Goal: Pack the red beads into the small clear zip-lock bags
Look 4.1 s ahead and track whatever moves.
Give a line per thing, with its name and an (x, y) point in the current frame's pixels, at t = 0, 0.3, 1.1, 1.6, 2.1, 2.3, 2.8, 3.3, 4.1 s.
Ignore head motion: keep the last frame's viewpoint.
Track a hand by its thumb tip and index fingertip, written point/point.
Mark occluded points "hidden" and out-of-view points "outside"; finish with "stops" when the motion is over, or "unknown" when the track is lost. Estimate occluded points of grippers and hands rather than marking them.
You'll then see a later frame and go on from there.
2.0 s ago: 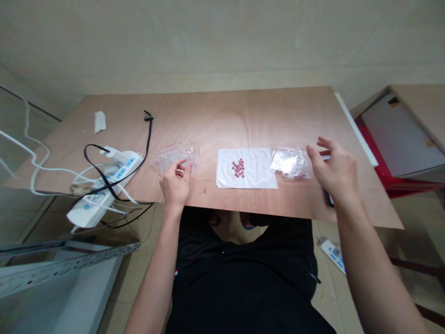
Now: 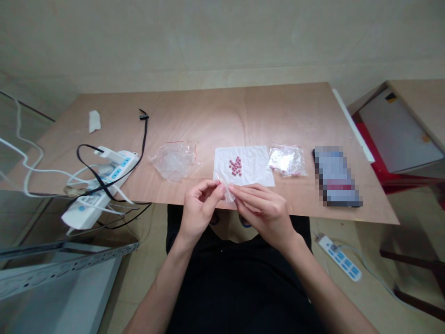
small clear zip-lock bag: (226, 195) (230, 197) (235, 209) (220, 172) (227, 167) (228, 168) (222, 166) (227, 168) (221, 165)
left hand: (224, 185)/(225, 191) (231, 198)/(235, 200) (248, 220)/(244, 183) (235, 174)/(224, 164) (242, 170)/(231, 162) (245, 167)/(237, 161) (235, 166)/(228, 162) (243, 170)/(235, 163) (234, 166)/(227, 161)
right hand: (237, 200)/(223, 191) (232, 197)/(225, 190) (231, 210)/(227, 204) (240, 173)/(241, 172) (244, 160)/(244, 161) (234, 161)/(234, 163) (240, 170)/(237, 170) (235, 165)/(234, 166) (240, 165)/(239, 166)

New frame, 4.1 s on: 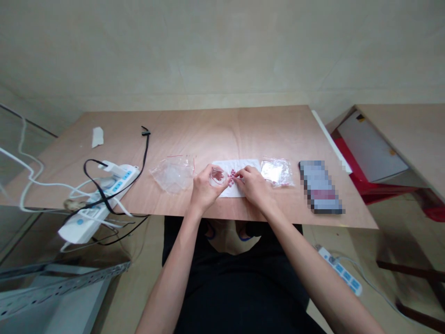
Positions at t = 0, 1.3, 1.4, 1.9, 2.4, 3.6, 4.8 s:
small clear zip-lock bag: (218, 177) (236, 179) (237, 180) (238, 177) (240, 179) (276, 168) (276, 168)
small clear zip-lock bag: hidden hidden hidden hidden hidden (168, 177) (227, 176)
left hand: (229, 178)/(223, 174) (233, 167)/(233, 171) (235, 166)/(233, 170) (236, 166)/(235, 169) (235, 167)/(234, 171) (167, 178)/(170, 177) (230, 168)/(229, 168)
right hand: (235, 177)/(234, 178) (236, 165)/(235, 172) (237, 164)/(236, 169) (239, 165)/(241, 173) (245, 165)/(241, 171) (280, 160)/(280, 156) (230, 176)/(224, 170)

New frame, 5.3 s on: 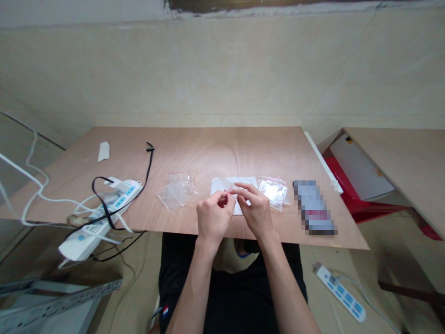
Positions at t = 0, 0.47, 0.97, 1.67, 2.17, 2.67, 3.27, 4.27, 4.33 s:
small clear zip-lock bag: (230, 199) (230, 204) (217, 200) (218, 201) (214, 199) (217, 200) (220, 204) (228, 206) (229, 206)
left hand: (231, 195)/(233, 196) (238, 211)/(235, 182) (225, 203)/(214, 190) (225, 202)/(222, 189) (218, 199)/(214, 187) (221, 201)/(218, 189) (228, 204)/(224, 190) (227, 193)/(226, 197) (227, 194)/(227, 197)
right hand: (239, 194)/(229, 193) (230, 204)/(226, 199) (233, 199)/(231, 197) (221, 194)/(219, 194) (227, 203)/(227, 201) (227, 193)/(224, 194) (218, 200)/(216, 204) (229, 197)/(230, 192) (230, 197)/(230, 199)

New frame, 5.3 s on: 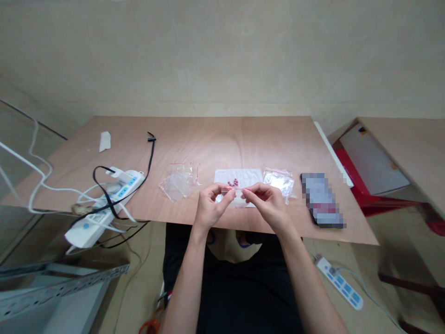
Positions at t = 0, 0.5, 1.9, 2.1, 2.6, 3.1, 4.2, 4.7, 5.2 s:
small clear zip-lock bag: (238, 199) (241, 203) (272, 184) stops
small clear zip-lock bag: hidden hidden (174, 183) (175, 185) (223, 185) (230, 192) (230, 201) (216, 200) (214, 200)
left hand: (236, 191)/(234, 192) (240, 193)/(240, 195) (184, 189)/(180, 186) (179, 189)/(181, 186) (209, 186)/(211, 192) (235, 187)/(232, 188) (239, 208)/(240, 192) (228, 201)/(223, 194) (225, 200)/(220, 194)
right hand: (240, 191)/(242, 196) (240, 192)/(240, 195) (287, 169)/(299, 161) (283, 173)/(286, 165) (229, 178)/(222, 182) (234, 192)/(225, 182) (234, 199)/(234, 198) (238, 181)/(230, 182) (236, 180)/(233, 183)

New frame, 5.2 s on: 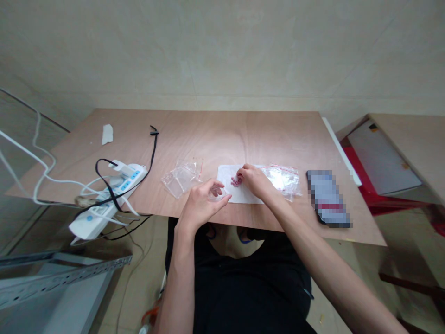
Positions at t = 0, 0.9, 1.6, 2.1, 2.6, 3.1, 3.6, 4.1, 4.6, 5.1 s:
small clear zip-lock bag: (218, 195) (224, 197) (222, 197) (220, 192) (218, 189) (234, 194) (238, 194) (241, 197) (242, 200) (244, 200)
left hand: (230, 196)/(225, 189) (237, 198)/(229, 195) (237, 197)/(230, 193) (235, 193)/(225, 184) (204, 179)/(219, 174) (219, 175)/(224, 167) (237, 181)/(233, 184) (241, 187)/(238, 188) stops
right hand: (240, 175)/(237, 179) (235, 190)/(226, 196) (225, 191)/(222, 194) (242, 182)/(239, 182) (232, 185)/(230, 181) (236, 185)/(232, 186) (238, 182)/(239, 183) (242, 186)/(243, 188) (244, 189)/(245, 192) (248, 189)/(248, 194)

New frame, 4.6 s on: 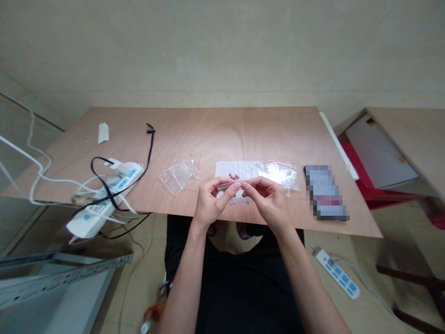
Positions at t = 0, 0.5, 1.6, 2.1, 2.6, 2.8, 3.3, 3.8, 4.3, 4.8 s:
small clear zip-lock bag: (238, 195) (240, 195) (280, 175) stops
small clear zip-lock bag: hidden hidden (181, 175) (183, 169) (229, 172) (228, 175) (233, 187) (226, 192) (219, 190) (219, 191)
left hand: (239, 184)/(237, 186) (239, 185)/(236, 186) (190, 179)/(178, 173) (192, 176)/(193, 172) (237, 187)/(235, 176) (232, 179)/(231, 184) (241, 194)/(241, 195) (239, 192)/(233, 186) (231, 189)/(225, 183) (229, 190)/(225, 185)
right hand: (240, 184)/(241, 188) (244, 184)/(245, 189) (283, 158)/(295, 151) (259, 165)/(255, 164) (236, 172)/(234, 171) (238, 178)/(238, 176) (238, 183)/(237, 173) (242, 178)/(240, 176) (236, 176)/(231, 180) (237, 175)/(236, 179)

